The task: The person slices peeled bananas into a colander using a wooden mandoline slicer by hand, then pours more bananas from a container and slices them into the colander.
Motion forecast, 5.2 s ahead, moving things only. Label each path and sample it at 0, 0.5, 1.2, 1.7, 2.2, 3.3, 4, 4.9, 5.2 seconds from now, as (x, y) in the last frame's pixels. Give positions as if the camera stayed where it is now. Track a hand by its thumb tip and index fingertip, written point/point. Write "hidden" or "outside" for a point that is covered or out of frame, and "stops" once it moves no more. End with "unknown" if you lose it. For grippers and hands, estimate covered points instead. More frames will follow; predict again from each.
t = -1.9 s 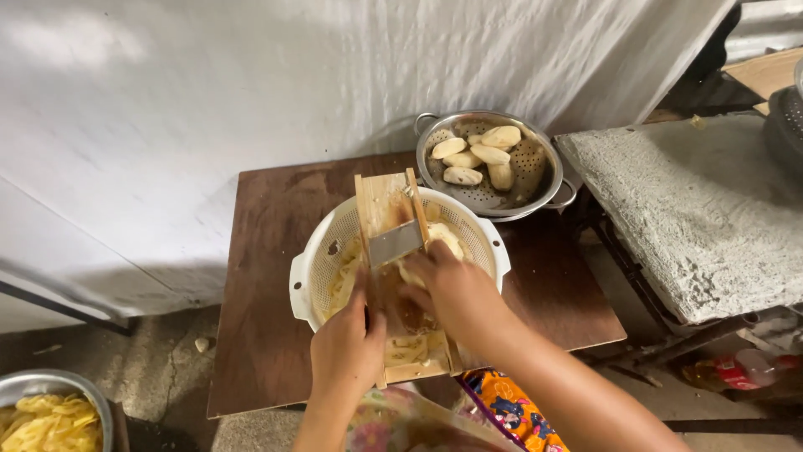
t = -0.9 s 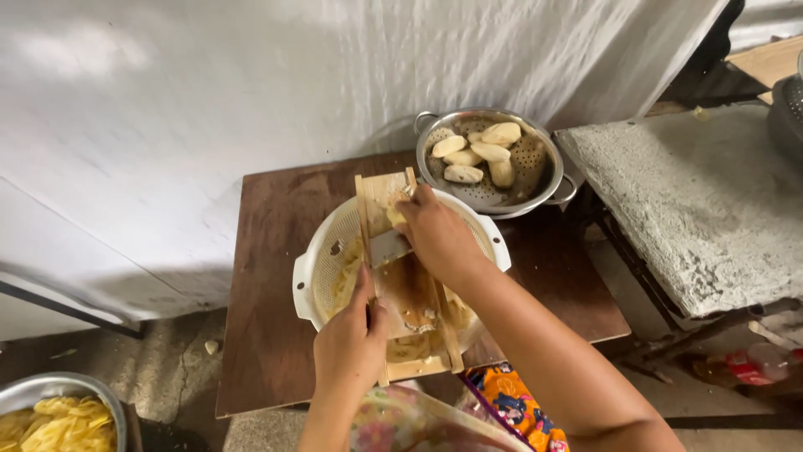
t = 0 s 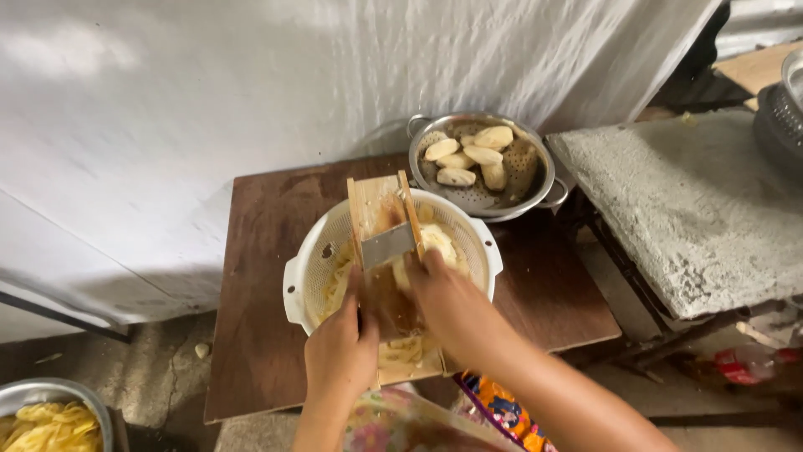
wooden mandoline slicer: (395, 272) (396, 273) (396, 272) (394, 269) (445, 280) (455, 285) (459, 290) (452, 283) (454, 282)
peeled banana piece: (404, 272) (404, 291) (388, 225) (398, 244) (449, 250) (457, 225) (462, 264) (457, 238) (461, 288)
left hand: (369, 310)/(352, 266) (368, 311)/(351, 268) (372, 313)/(356, 273) (371, 307)/(350, 266) (421, 313)/(404, 267) (424, 317)/(413, 271) (428, 323)/(416, 274) (427, 316)/(414, 269) (425, 318)/(413, 265)
right hand: (415, 289)/(416, 275) (415, 306)/(410, 276) (392, 246)/(395, 230) (404, 264)/(405, 251) (458, 260)/(458, 240) (457, 235)/(461, 226) (471, 284)/(467, 266) (461, 248)/(457, 234) (474, 321)/(467, 284)

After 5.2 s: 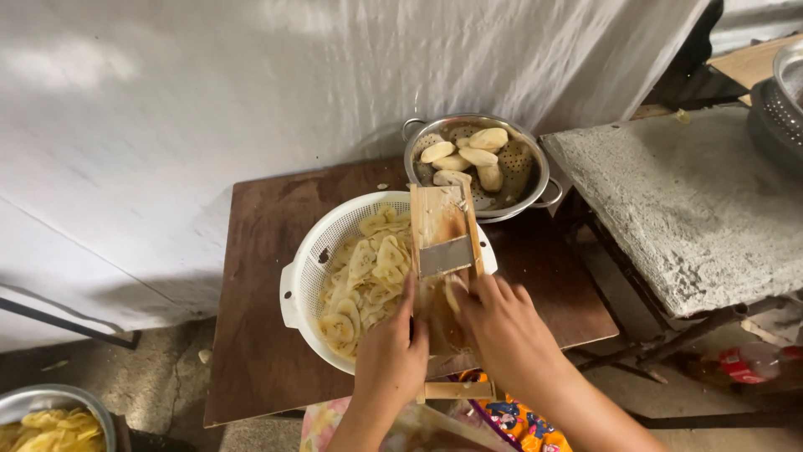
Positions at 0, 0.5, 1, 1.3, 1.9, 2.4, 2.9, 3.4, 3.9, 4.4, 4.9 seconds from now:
peeled banana piece: (454, 291) (442, 223) (447, 288) (445, 242) (451, 284) (447, 270) (447, 287) (448, 281) (445, 236) (459, 245) (459, 245)
left hand: (420, 322)/(407, 270) (418, 319)/(403, 276) (417, 318)/(403, 278) (418, 318)/(402, 275) (418, 320)/(402, 278) (416, 321)/(402, 279) (415, 318)/(401, 277) (420, 319)/(404, 278) (384, 255)/(370, 230) (143, 382)/(118, 354) (64, 362)/(45, 351)
right hand: (468, 323)/(459, 287) (443, 241)/(442, 218) (457, 306)/(447, 274) (455, 259)/(446, 233) (456, 303)/(451, 272) (454, 290)/(448, 258) (455, 305)/(447, 276) (459, 296)/(447, 269) (445, 249)/(442, 218) (467, 289)/(461, 248) outside/(363, 415)

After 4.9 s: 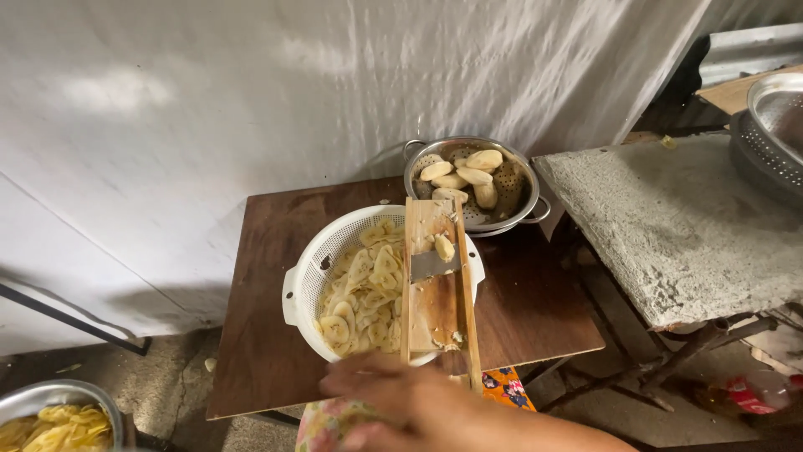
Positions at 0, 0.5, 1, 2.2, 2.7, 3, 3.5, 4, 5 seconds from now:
translucent white plastic colander: hidden (222, 252) (499, 78) (73, 392) hidden hidden hidden hidden hidden
peeled banana piece: (443, 247) (443, 247) (443, 247) (443, 247) (431, 244) (430, 254) (414, 297) (429, 328) (430, 289)
thin banana slice: hidden hidden hidden hidden hidden hidden hidden (436, 286) (388, 246)
left hand: (84, 340)/(67, 333) (129, 184)/(124, 188) (416, 291)/(376, 239) (196, 358)/(166, 341) (152, 416)/(129, 388) unknown
right hand: (364, 441)/(340, 385) (363, 284)/(354, 281) (529, 163)/(583, 121) (290, 424)/(259, 366) (445, 263)/(430, 243) (443, 266)/(430, 247) (428, 320)/(417, 297) (443, 346)/(434, 324) (437, 307)/(434, 286)

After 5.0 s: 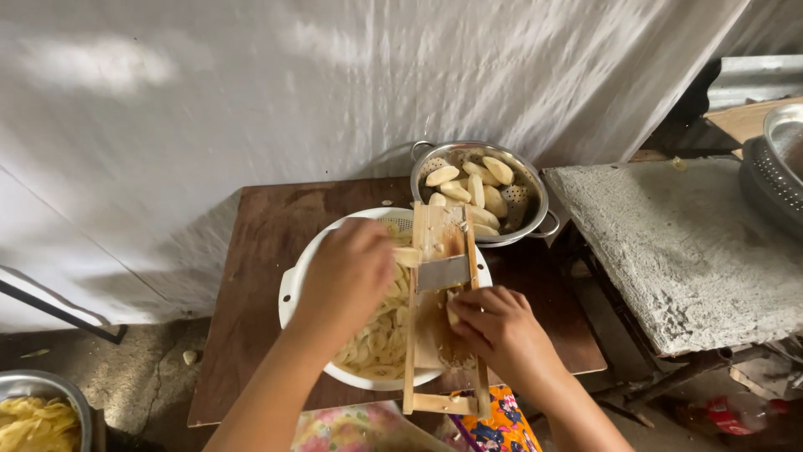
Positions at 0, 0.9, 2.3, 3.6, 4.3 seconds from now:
peeled banana piece: (453, 311) (449, 242) (449, 292) (446, 272) (449, 275)
thin banana slice: (406, 256) (323, 274) stops
left hand: (393, 262)/(390, 257) (416, 330)/(398, 292) stops
right hand: (456, 329)/(454, 305) (451, 263)/(446, 238) (454, 307)/(446, 281) (447, 282)/(444, 264) (447, 282)/(445, 264)

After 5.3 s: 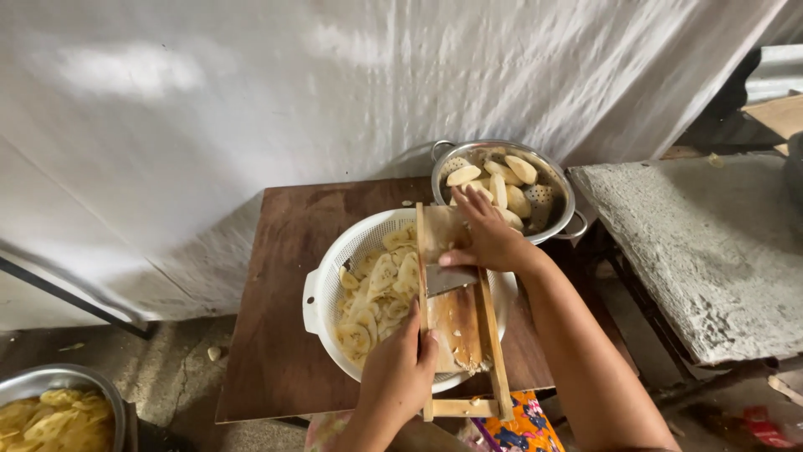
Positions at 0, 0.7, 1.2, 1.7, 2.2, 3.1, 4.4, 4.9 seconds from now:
peeled banana: hidden hidden hidden (496, 177) (461, 278) (460, 299) (463, 280) (466, 309)
left hand: (433, 333)/(414, 293) (430, 331)/(409, 297) (423, 330)/(402, 296) (430, 327)/(408, 292) (427, 329)/(403, 279) (433, 332)/(410, 280) stops
right hand: (442, 263)/(456, 185) (409, 183)/(420, 190) (472, 176)/(470, 173) (483, 179)/(489, 169) (465, 297)/(462, 266) (471, 319)/(467, 289) (469, 304)/(467, 274) (471, 320)/(472, 297)

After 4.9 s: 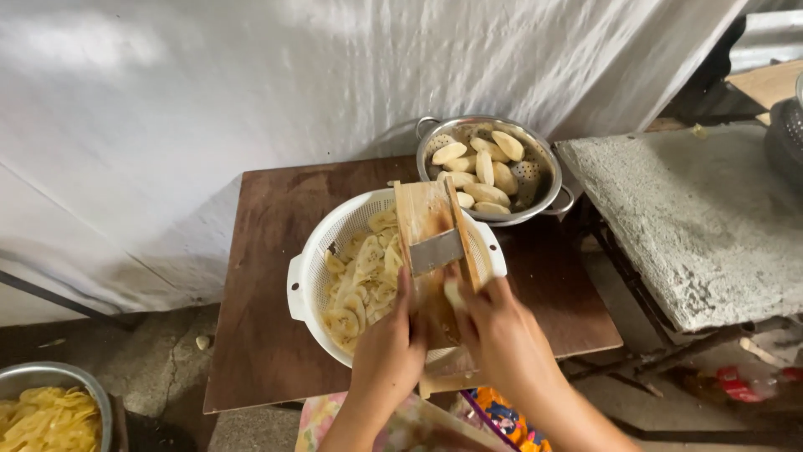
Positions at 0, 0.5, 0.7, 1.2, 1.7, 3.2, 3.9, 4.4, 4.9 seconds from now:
wooden mandoline slicer: (442, 280) (440, 278) (436, 277) (441, 278) (442, 279) (403, 299) (439, 271) stops
peeled banana: (454, 293) (458, 307) (436, 221) (448, 253) (454, 277) (493, 290) (462, 281) (454, 270) (441, 232)
left hand: (423, 319)/(399, 266) (420, 320)/(396, 266) (418, 316)/(396, 266) (422, 317)/(400, 264) (422, 320)/(400, 269) (362, 326)/(364, 278) (414, 310)/(394, 260) stops
right hand: (460, 304)/(460, 280) (464, 321)/(459, 293) (441, 237)/(441, 220) (455, 273)/(455, 249) (459, 298)/(460, 274) (503, 302)/(493, 285) (476, 291)/(470, 268) (459, 296)/(452, 258) (446, 252)/(439, 220)

